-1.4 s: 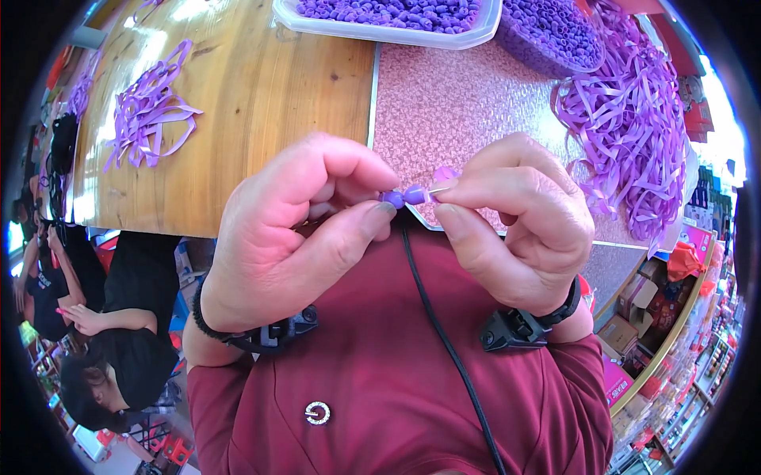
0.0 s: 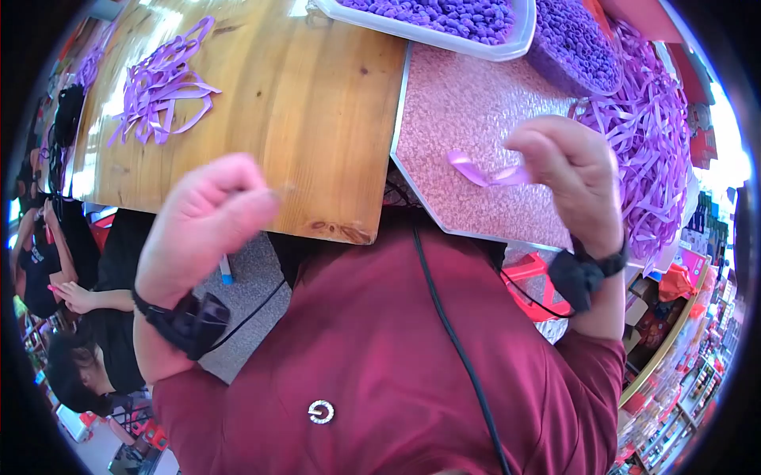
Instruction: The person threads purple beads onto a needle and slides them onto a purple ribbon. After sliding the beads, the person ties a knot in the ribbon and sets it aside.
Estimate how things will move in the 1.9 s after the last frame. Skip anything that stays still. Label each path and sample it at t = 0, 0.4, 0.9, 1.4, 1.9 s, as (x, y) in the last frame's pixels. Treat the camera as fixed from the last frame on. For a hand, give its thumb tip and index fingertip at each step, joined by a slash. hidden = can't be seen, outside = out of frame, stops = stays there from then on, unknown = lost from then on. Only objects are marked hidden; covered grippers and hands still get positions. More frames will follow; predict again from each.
thin metal needle: (285, 188) (370, 183) (472, 200) (450, 217) (432, 218)
pair of purple beads: hidden (506, 169) (503, 190) (481, 220) (466, 219)
purple ribbon: (495, 177) (473, 227) (477, 242) (458, 192) (494, 224)
left hand: (289, 209)/(271, 225) (340, 194)/(325, 197) (433, 212)/(418, 203) (420, 223)/(415, 216) (393, 219)/(396, 215)
right hand: (510, 161)/(502, 162) (526, 142)/(471, 184) (524, 192)/(474, 192) (445, 259)/(450, 209) (434, 241)/(437, 204)

